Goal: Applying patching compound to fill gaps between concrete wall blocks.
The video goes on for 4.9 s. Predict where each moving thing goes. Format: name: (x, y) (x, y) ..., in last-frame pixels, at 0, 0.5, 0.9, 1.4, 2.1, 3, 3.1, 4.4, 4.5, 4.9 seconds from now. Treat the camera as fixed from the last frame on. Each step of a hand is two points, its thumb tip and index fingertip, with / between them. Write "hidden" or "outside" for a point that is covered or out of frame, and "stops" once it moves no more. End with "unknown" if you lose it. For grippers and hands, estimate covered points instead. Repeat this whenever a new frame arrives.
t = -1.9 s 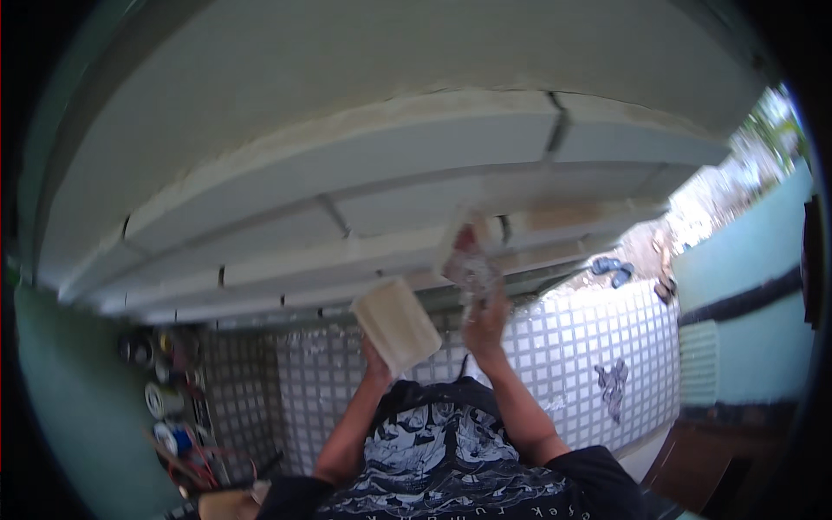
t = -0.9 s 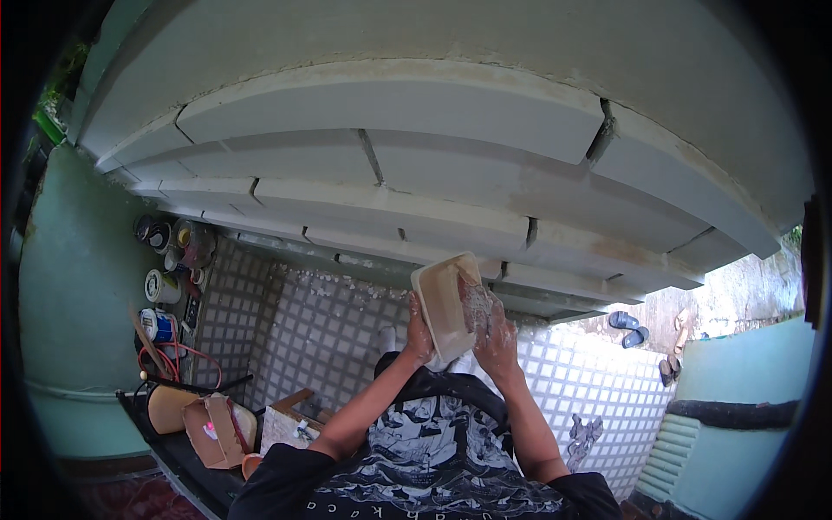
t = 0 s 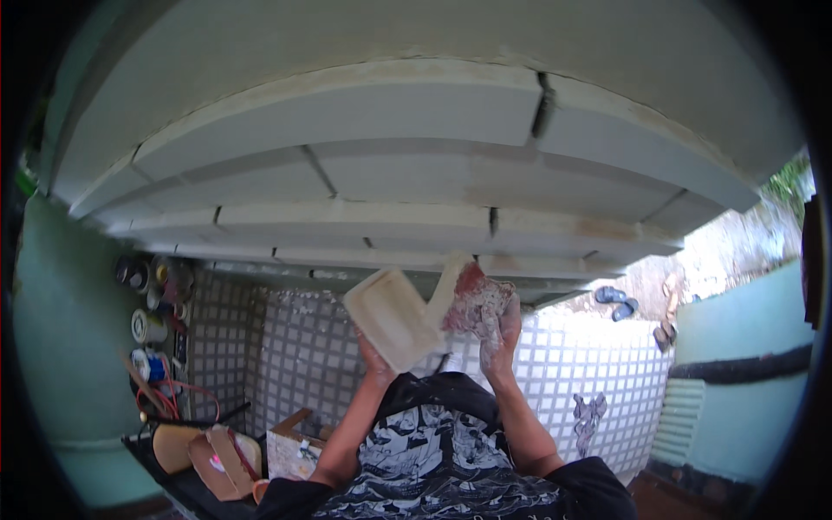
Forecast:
rectangular plastic tub: (391, 318) (367, 334) (347, 319) (332, 299) (350, 301) (367, 324) (367, 324) (365, 354) (355, 352) (323, 332)
red putty scraper: (468, 299) (508, 220) (450, 184) (475, 182) (441, 175) (403, 196) (403, 203) (478, 194) (481, 204) (464, 195)
left hand: (373, 315)/(399, 299) (354, 326)/(379, 315) (321, 309)/(345, 299) (307, 278)/(331, 277) (320, 285)/(353, 280) (340, 318)/(369, 302) (340, 319)/(369, 303) (328, 352)/(354, 335) (323, 349)/(348, 333) (290, 326)/(317, 310)
right hand: (488, 312)/(495, 291) (498, 267)/(510, 235) (443, 238)/(456, 196) (468, 229)/(479, 198) (436, 234)/(437, 197) (424, 247)/(432, 213) (417, 251)/(422, 217) (493, 221)/(508, 208) (496, 227)/(510, 213) (447, 229)/(457, 197)

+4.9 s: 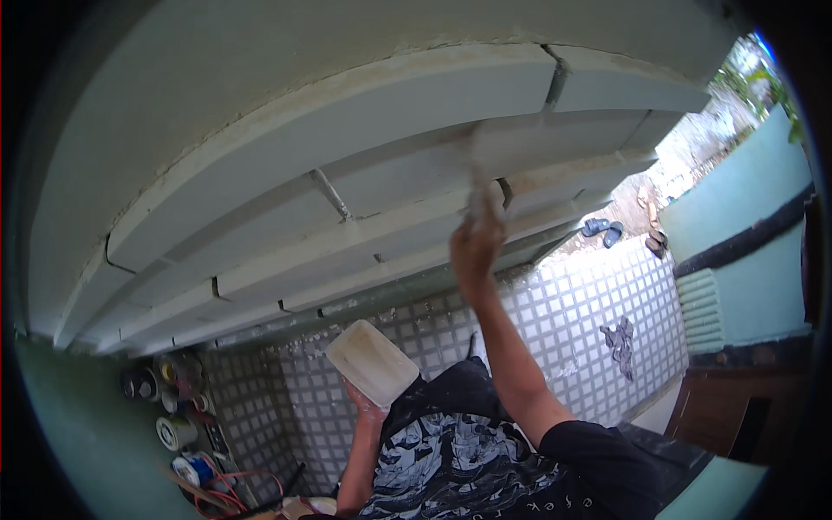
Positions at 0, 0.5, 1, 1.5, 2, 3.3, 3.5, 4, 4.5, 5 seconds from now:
rectangular plastic tub: (372, 363) (343, 353) (340, 345) (348, 343) (369, 340) (385, 342) (375, 347) (347, 319) (338, 336) (344, 339)
red putty scraper: (478, 175) (459, 172) (495, 162) (509, 173) (553, 165) (478, 193) (510, 170) (387, 305) (359, 321) (342, 329)
left hand: (336, 371)/(357, 343) (309, 352)/(332, 331) (307, 345)/(326, 328) (316, 347)/(336, 325) (340, 346)/(355, 326) (349, 353)/(364, 328) (343, 358)/(361, 332) (305, 333)/(328, 306) (298, 348)/(328, 319) (307, 339)/(338, 317)
right hand: (471, 213)/(474, 178) (460, 211)/(456, 176) (485, 195)/(498, 165) (487, 205)/(500, 183) (535, 191)/(553, 172) (473, 226)/(480, 197) (507, 201)/(517, 181) (400, 320)/(406, 290) (367, 341)/(379, 308) (351, 353)/(348, 328)

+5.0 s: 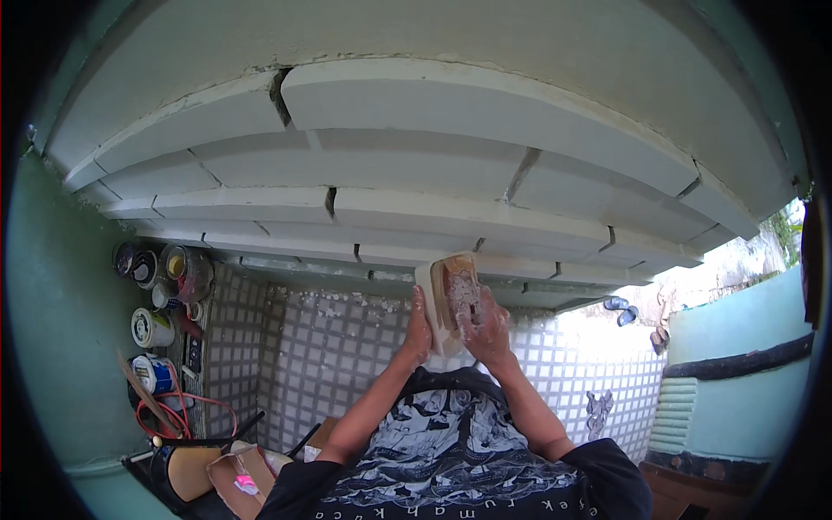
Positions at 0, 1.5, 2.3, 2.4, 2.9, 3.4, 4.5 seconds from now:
rectangular plastic tub: (442, 302) (461, 297) (417, 316) (411, 320) (409, 321) (424, 324) (419, 328)
red putty scraper: (462, 290) (537, 287) (575, 219) (611, 228) (620, 231) (614, 230) (635, 244)
left hand: (411, 288)/(437, 280) (429, 296)/(450, 280) (382, 312)/(401, 294) (374, 318)/(392, 299) (375, 316)/(391, 301) (390, 318)/(405, 304) (390, 320)/(408, 306)
right hand: (459, 315)/(470, 291) (552, 293)/(553, 274) (565, 247)/(580, 224) (595, 250)/(614, 233) (599, 243)/(620, 231) (598, 245)/(613, 235) (637, 250)/(644, 247)

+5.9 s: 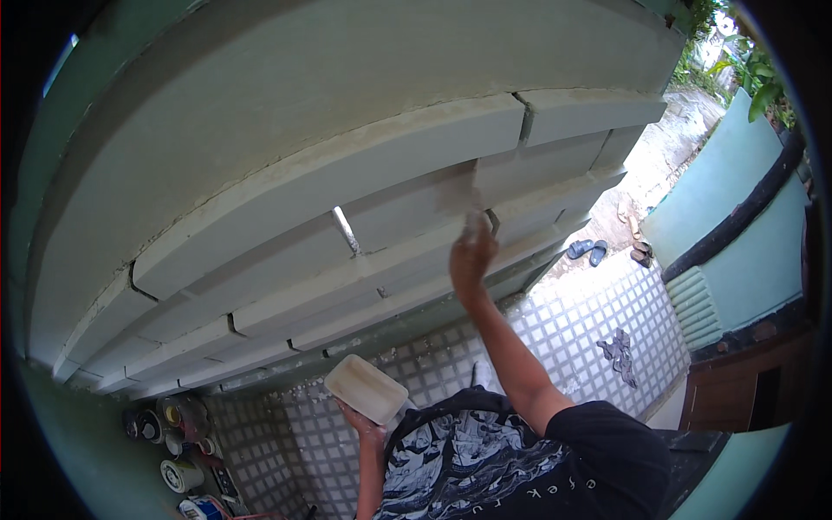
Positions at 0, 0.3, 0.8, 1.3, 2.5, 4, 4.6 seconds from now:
rectangular plastic tub: (365, 389) (369, 388) (368, 391) (364, 390) (367, 389) hidden (402, 380)
red putty scraper: (473, 201) (426, 236) (418, 238) (428, 230) (469, 214) (481, 197) (474, 195)
right hand: (467, 227)/(470, 211) (429, 271)/(422, 243) (429, 269)/(423, 242) (431, 262)/(425, 234) (459, 243)/(464, 225) (471, 226)/(473, 212) (474, 232)/(465, 207)

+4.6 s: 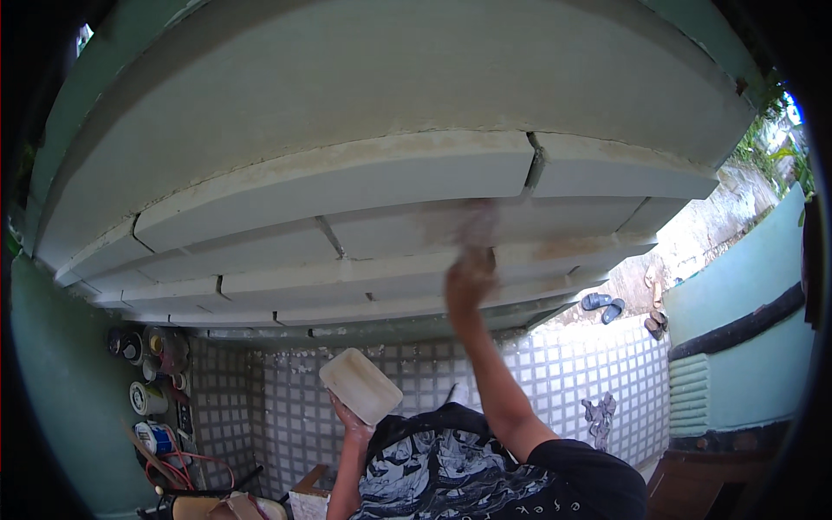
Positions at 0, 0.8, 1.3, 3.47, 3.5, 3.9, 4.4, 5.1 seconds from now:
rectangular plastic tub: (360, 386) (362, 357) (344, 354) (383, 343) (384, 343) (385, 348) (357, 352) hidden
red putty scraper: (476, 227) (382, 346) (364, 350) (393, 357) (395, 360) (406, 344) (413, 349) (443, 234)
left hand: (326, 389)/(345, 369) (324, 366)/(345, 342) (308, 363)/(331, 342) (345, 348)/(365, 331) (346, 349)/(365, 332) (351, 360)/(366, 340) (322, 361)/(340, 340) unknown
right hand: (466, 266)/(463, 238) (392, 364)/(398, 334) (370, 367)/(355, 352) (397, 375)/(403, 347) (399, 377)/(405, 349) (414, 362)/(413, 343) (420, 363)/(437, 336) (433, 250)/(441, 231)

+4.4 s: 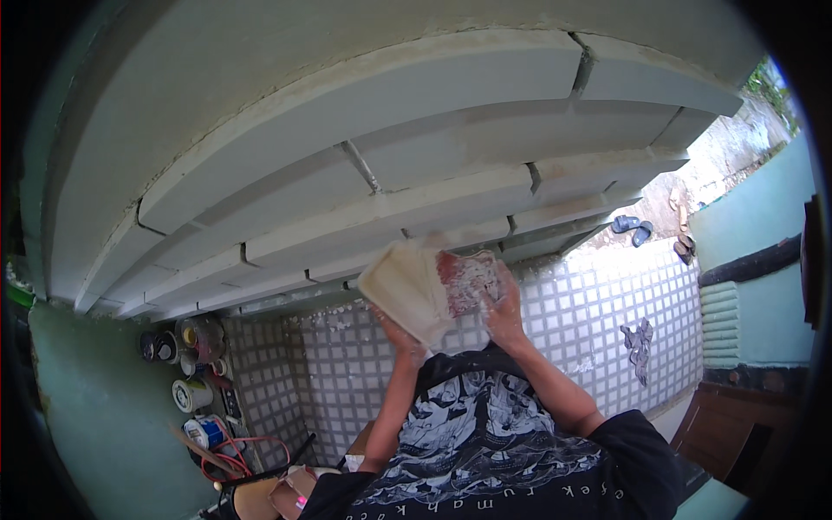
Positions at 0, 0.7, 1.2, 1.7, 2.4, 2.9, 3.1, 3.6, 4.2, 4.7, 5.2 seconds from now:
rectangular plastic tub: (404, 292) hidden hidden hidden hidden hidden (332, 334) (324, 340) (323, 340) (330, 337) (331, 338)
red putty scraper: (465, 281) (493, 148) (502, 162) (519, 166) (547, 163) (562, 177) (550, 161) (511, 170) (493, 152) (468, 157) (451, 141)
right hand: (474, 294)/(489, 264) (483, 167)/(490, 145) (489, 181)/(505, 167) (512, 178)/(533, 167) (550, 174)/(563, 170) (554, 171)/(560, 167) (556, 156)/(561, 154) (513, 174)/(515, 163) (479, 180)/(496, 150) (450, 198)/(466, 162) (430, 168)/(444, 134)

